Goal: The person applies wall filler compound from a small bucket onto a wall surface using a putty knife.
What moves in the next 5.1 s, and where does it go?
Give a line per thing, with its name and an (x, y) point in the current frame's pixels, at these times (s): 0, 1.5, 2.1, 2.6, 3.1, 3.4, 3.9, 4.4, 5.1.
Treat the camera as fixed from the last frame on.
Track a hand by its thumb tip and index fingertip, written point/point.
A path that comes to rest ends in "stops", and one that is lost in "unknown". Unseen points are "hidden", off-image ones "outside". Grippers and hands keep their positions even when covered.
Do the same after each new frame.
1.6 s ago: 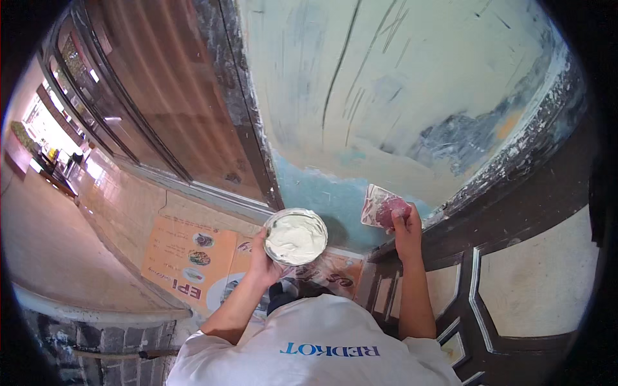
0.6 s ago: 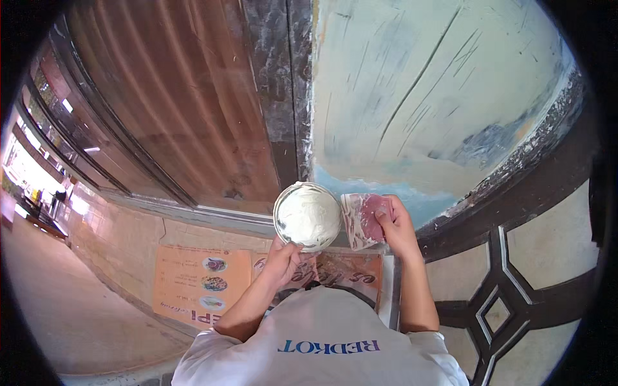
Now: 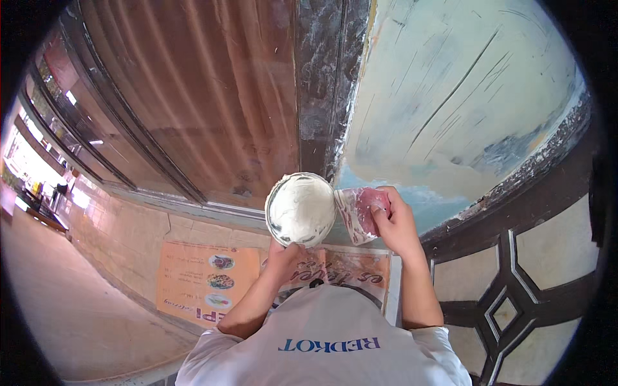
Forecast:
small round bucket of white filler: (300, 209) (354, 219) (369, 233) (365, 228) (353, 222) (344, 221) (326, 222) (314, 221) (310, 222)
red plastic putty knife: (361, 212) (392, 233) (400, 227) (402, 226) (407, 205) (433, 178) (468, 87) (482, 109) (445, 162)
left hand: (299, 248)/(297, 219) (355, 256)/(347, 229) (367, 260)/(362, 234) (358, 257)/(359, 229) (342, 253)/(348, 224) (335, 252)/(340, 222) (317, 250)/(324, 227) (303, 246)/(310, 225) (297, 244)/(304, 224)
right hand: (376, 207)/(376, 195) (404, 233)/(401, 220) (410, 228)/(406, 215) (421, 228)/(416, 219) (421, 221)/(417, 214) (447, 185)/(444, 177) (455, 118)/(452, 103) (470, 142)/(472, 120) (444, 188)/(443, 170)

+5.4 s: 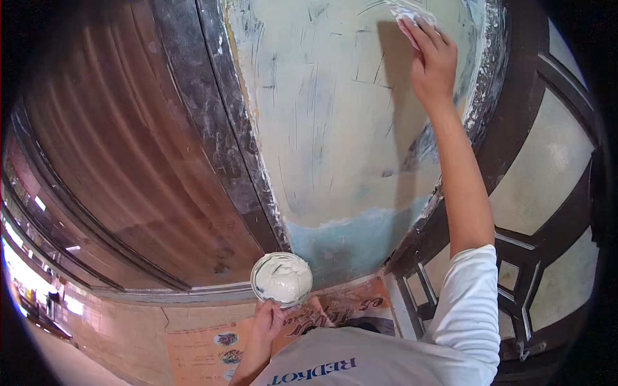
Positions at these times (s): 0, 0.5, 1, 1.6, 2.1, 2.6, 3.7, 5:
small round bucket of white filler: (281, 279) (275, 281) (285, 283) (297, 278) (321, 277) (343, 273) (360, 259) (373, 270)
red plastic putty knife: (412, 19) (373, 229) (397, 159) (444, 138) (421, 182) (400, 191) (386, 229) (400, 240)
left hand: (277, 304)/(277, 281) (272, 304)/(270, 283) (281, 305)/(279, 284) (295, 301)/(293, 281) (322, 300)/(315, 279) (345, 295)/(340, 280) (369, 285)/(359, 267) (379, 297)/(361, 281)
right hand: (418, 59)/(406, 32) (382, 242)/(375, 228) (394, 185)/(390, 167) (442, 162)/(443, 143) (424, 197)/(421, 183) (403, 207)/(395, 198) (399, 238)/(393, 231) (412, 234)/(406, 225)

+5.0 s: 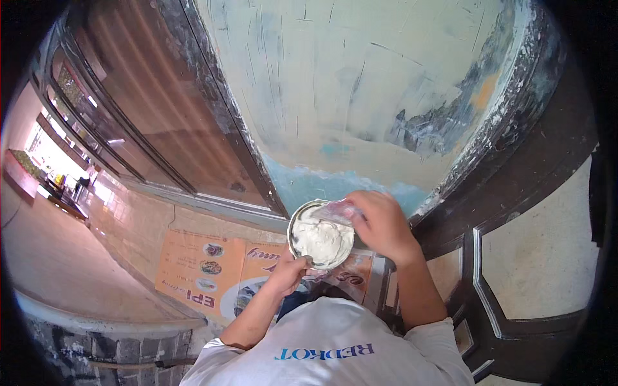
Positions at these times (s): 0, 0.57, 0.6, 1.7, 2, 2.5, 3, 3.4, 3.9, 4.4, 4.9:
small round bucket of white filler: (321, 234) (296, 212) (295, 211) (262, 182) (254, 181) (249, 179) (278, 183) (290, 186) (286, 183) (262, 181) (241, 183)
red plastic putty knife: (335, 211) (342, 204) (340, 201) (292, 167) (286, 166) (308, 190) (383, 191) (426, 173) (447, 101) outside outside
left hand: (308, 263)/(306, 239) (295, 255)/(290, 230) (293, 252)/(285, 226) (243, 207)/(253, 183) (234, 206)/(247, 183) (231, 202)/(246, 179) (256, 207)/(274, 182) (270, 210)/(284, 187) (269, 209)/(279, 183) (249, 207)/(256, 182) (230, 205)/(233, 182)
right hand: (353, 213)/(352, 200) (358, 204)/(362, 190) (354, 201)/(359, 186) (302, 169)/(306, 165) (295, 169)/(300, 163) (318, 183)/(318, 179) (393, 195)/(395, 185) (435, 186)/(439, 175) (454, 123)/(454, 104) outside outside

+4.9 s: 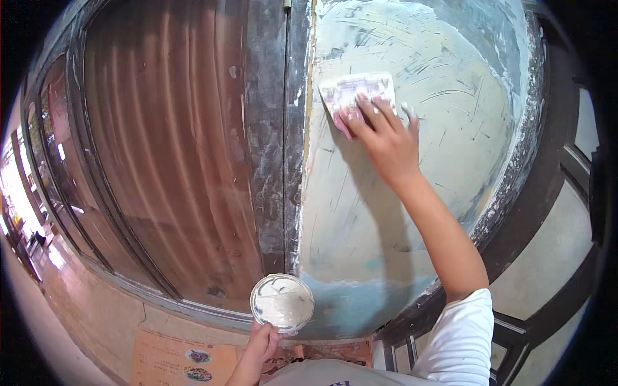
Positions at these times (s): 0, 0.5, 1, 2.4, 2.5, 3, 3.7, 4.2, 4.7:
small round bucket of white filler: (282, 303) (286, 303) (282, 305) (327, 304) (331, 304) (331, 295) (313, 292) (311, 291) (309, 289)
red plastic putty knife: (356, 100) (348, 109) (339, 276) (358, 295) (365, 291) (397, 287) (372, 284) (367, 279) (384, 260)
left hand: (276, 327)/(270, 302) (275, 328)/(272, 301) (273, 330)/(271, 305) (318, 330)/(317, 305) (322, 330)/(320, 304) (330, 327)/(317, 300) (321, 324)/(315, 306) (313, 324)/(302, 299) (310, 319)/(298, 292)
right hand: (364, 128)/(355, 117) (350, 142)/(337, 124) (343, 292)/(334, 283) (369, 305)/(367, 296) (378, 302)/(372, 294) (410, 282)/(409, 264) (386, 277)/(380, 258) (379, 271)/(377, 249) (396, 257)/(395, 248)

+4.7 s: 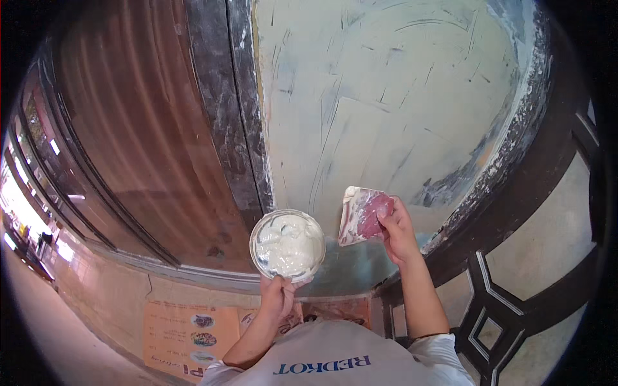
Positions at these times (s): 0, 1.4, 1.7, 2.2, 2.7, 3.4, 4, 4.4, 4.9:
small round bucket of white filler: (287, 247) (257, 253) (259, 253) (261, 257) (256, 256) (243, 246) (269, 237) (299, 236) (290, 238)
red plastic putty knife: (366, 215) outside (338, 30) (321, 5) outside (314, 197) (326, 224) (362, 224) (366, 228)
left hand: (288, 280)/(276, 250) (257, 281)/(245, 255) (256, 283)/(248, 260) (252, 286)/(248, 264) (253, 286)/(246, 262) (232, 279)/(235, 249) (264, 273)/(260, 240) (293, 273)/(286, 238) (290, 276)/(282, 240)
right hand: (379, 212)/(379, 202) outside (341, 54)/(325, 34) (323, 38)/(305, 17) outside (325, 206)/(326, 186) (336, 234)/(331, 220) (370, 230)/(364, 219) (376, 232)/(369, 221)

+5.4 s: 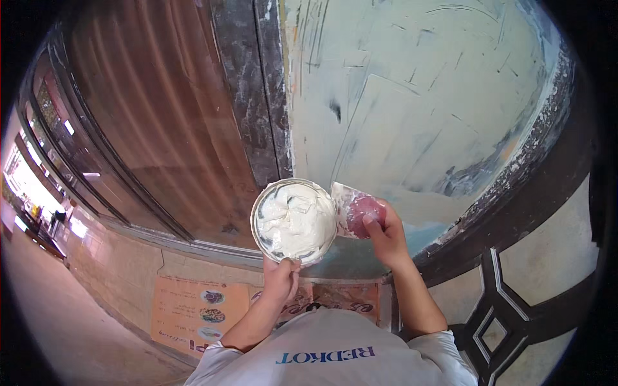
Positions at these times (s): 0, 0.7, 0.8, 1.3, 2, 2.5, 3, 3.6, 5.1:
small round bucket of white filler: (295, 222) (259, 219) (254, 222) (246, 227) (259, 231) (259, 230) (256, 237) (255, 241) (356, 257)
red plastic putty knife: (357, 211) (357, 193) (366, 136) (347, 40) (326, 139) (387, 104) (350, 196) (341, 240) (418, 255)
left hand: (295, 262)/(282, 230) (256, 254)/(256, 223) (252, 255)/(252, 225) (245, 259)/(240, 229) (253, 262)/(252, 235) (254, 263)/(253, 234) (253, 267)/(252, 240) (250, 272)/(249, 244) (355, 292)/(347, 262)
right hand: (367, 216)/(363, 202) (369, 209)/(363, 191) (392, 167)/(378, 141) (337, 69)/(324, 46) (318, 167)/(309, 147) (367, 140)/(363, 122) (345, 211)/(341, 206) (337, 252)/(330, 240) (421, 267)/(420, 257)

